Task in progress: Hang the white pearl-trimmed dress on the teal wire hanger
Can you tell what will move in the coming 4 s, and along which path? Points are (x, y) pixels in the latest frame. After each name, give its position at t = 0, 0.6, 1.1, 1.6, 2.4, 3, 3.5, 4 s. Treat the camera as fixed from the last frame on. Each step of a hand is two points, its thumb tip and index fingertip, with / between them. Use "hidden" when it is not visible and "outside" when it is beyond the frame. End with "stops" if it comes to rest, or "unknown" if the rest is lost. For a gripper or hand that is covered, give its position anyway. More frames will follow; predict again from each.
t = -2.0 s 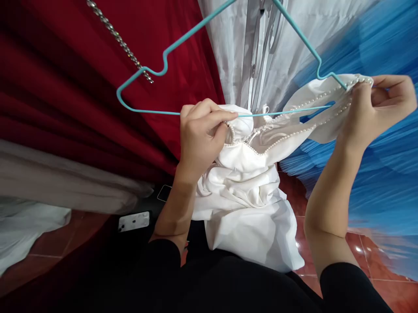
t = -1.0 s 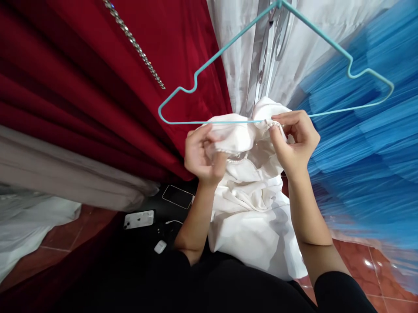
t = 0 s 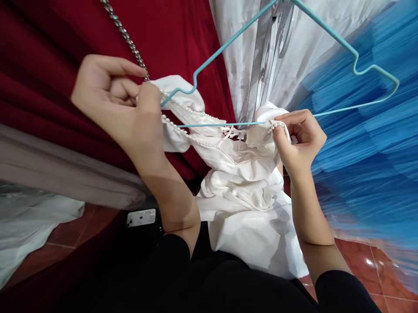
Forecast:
teal wire hanger: (278, 76) (280, 73) (284, 72) (267, 76) (269, 75) (276, 73) (261, 72) (265, 68)
left hand: (152, 85)/(144, 78) (218, 84)/(211, 53) (253, 124)/(270, 127) (243, 124)/(262, 128) (248, 121)/(262, 126) (155, 84)/(163, 74) (218, 134)/(224, 138) (236, 125)/(251, 121)
right hand: (275, 123)/(276, 126) (274, 123)/(276, 126) (287, 136)/(287, 131) unknown

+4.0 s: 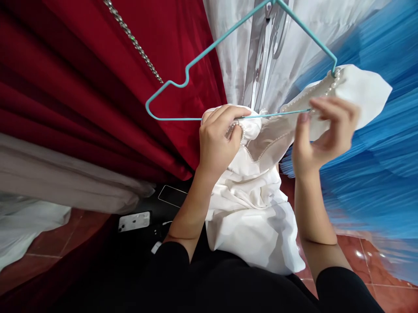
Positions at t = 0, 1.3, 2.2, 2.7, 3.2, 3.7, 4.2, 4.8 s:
teal wire hanger: (261, 70) (263, 71) (276, 73) (279, 74) (268, 75) (263, 76) (266, 75) (270, 73)
left hand: (233, 125)/(248, 121) (232, 124)/(244, 127) (140, 72)/(124, 86) (244, 107)/(252, 108) (244, 122)/(258, 127) (244, 124)/(258, 129) (247, 122)/(259, 126) (186, 88)/(181, 86)
right hand: (301, 113)/(306, 100) (292, 138)/(288, 134) (277, 128)/(278, 128) (277, 127)/(278, 128) (323, 130)/(332, 134) (372, 74)/(383, 77) (273, 119)/(271, 108) (258, 121)/(252, 118)

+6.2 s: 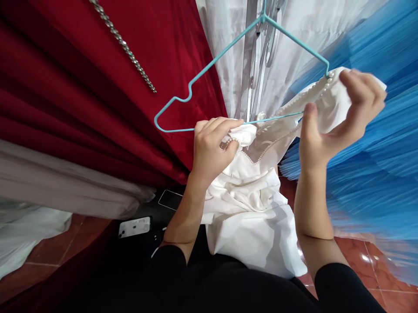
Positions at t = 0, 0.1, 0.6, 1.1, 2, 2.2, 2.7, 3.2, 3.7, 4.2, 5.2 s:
white pearl-trimmed dress: (248, 183) (248, 183) (246, 183) (248, 184) (236, 184) (237, 185) (240, 183) (239, 183) (246, 185) (246, 183) (241, 182)
teal wire hanger: (258, 83) (258, 82) (251, 79) (266, 80) (262, 86) (263, 87) (269, 80) (268, 82) (267, 80) (255, 82) (259, 82)
left hand: (229, 138)/(244, 127) (229, 138)/(242, 128) (222, 127)/(226, 130) (231, 129)/(237, 131) (122, 120)/(98, 116) (127, 119)/(115, 104) (186, 115)/(171, 97) (201, 87)/(189, 73) (244, 124)/(259, 128) (236, 126)/(252, 130) (188, 99)/(194, 92)
right hand: (308, 103)/(328, 79) (314, 97)/(332, 69) (351, 101)/(354, 88) (268, 140)/(264, 143) (261, 133)/(260, 135) (263, 133)/(261, 135) (262, 131)/(261, 133) (262, 131)/(260, 132) (279, 137)/(278, 137) (364, 83)/(374, 78) (256, 133)/(249, 121)

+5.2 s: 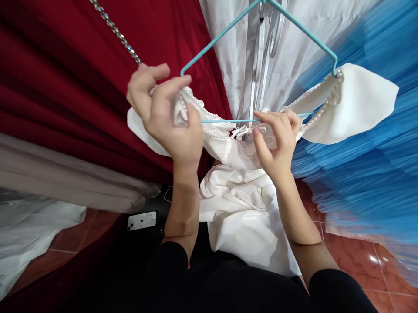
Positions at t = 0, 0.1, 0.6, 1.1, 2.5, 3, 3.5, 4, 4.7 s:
teal wire hanger: (261, 75) (263, 74) (248, 76) (257, 72) (267, 71) (269, 74) stops
left hand: (187, 95)/(192, 87) (164, 89)/(170, 77) (194, 125)/(191, 125) (222, 125)/(233, 120) (228, 126)/(239, 123) (196, 144)/(187, 139) (168, 66)/(141, 59) (186, 105)/(166, 101) (248, 116)/(257, 116)
right hand: (258, 130)/(251, 117) (260, 130)/(251, 117) (258, 135)/(247, 118) (262, 137)/(252, 122) (277, 132)/(271, 125) (274, 117)/(269, 107) (274, 119)/(268, 113) (274, 118)/(267, 114) (274, 121)/(267, 115)

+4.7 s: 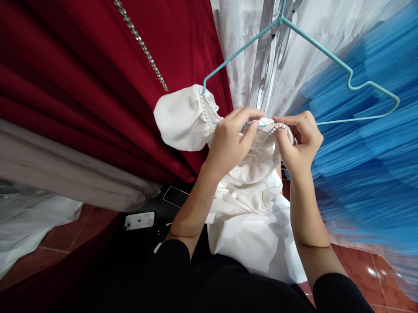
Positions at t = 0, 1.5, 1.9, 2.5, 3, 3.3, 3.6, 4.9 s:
teal wire hanger: (280, 83) (270, 83) (272, 82) (263, 83) (269, 84) (266, 81) (266, 82) (279, 81)
left hand: (256, 121)/(265, 121) (254, 129)/(259, 132) (215, 96)/(204, 85) (211, 141)/(216, 140) (239, 132)/(254, 126) (245, 138)/(249, 133) (241, 131)/(251, 132) (193, 135)/(192, 129)
right hand: (279, 127)/(273, 121) (258, 136)/(251, 121) (262, 134)/(251, 128) (266, 136)/(251, 129) (266, 139)/(256, 130) (326, 103)/(343, 78) (380, 83)/(379, 71) (284, 122)/(281, 123)

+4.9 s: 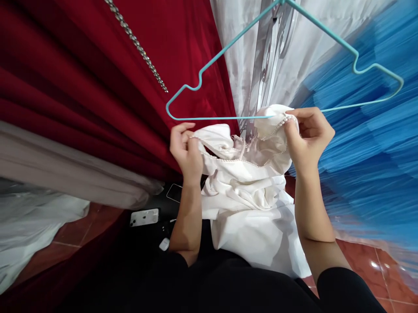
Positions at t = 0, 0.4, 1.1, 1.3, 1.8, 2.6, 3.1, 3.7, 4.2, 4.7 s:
teal wire hanger: (281, 73) (280, 75) (278, 74) (270, 74) (267, 76) (276, 74) (265, 77) (262, 76) (270, 74) (261, 74)
left hand: (193, 133)/(192, 127) (193, 70)/(163, 49) (255, 121)/(270, 126) (253, 124)/(266, 130) (248, 125)/(265, 130) (189, 83)/(181, 71) (206, 126)/(202, 125) (241, 127)/(249, 128) (239, 127)/(250, 121) (234, 125)/(246, 123)
right hand: (287, 117)/(284, 118) (287, 122)/(284, 120) (300, 143)/(307, 130) (345, 125)/(352, 132) (346, 75)/(366, 61) (265, 129)/(259, 121) (270, 125)/(260, 119) (267, 131)/(258, 120) (330, 100)/(348, 72) (358, 101)/(360, 84)

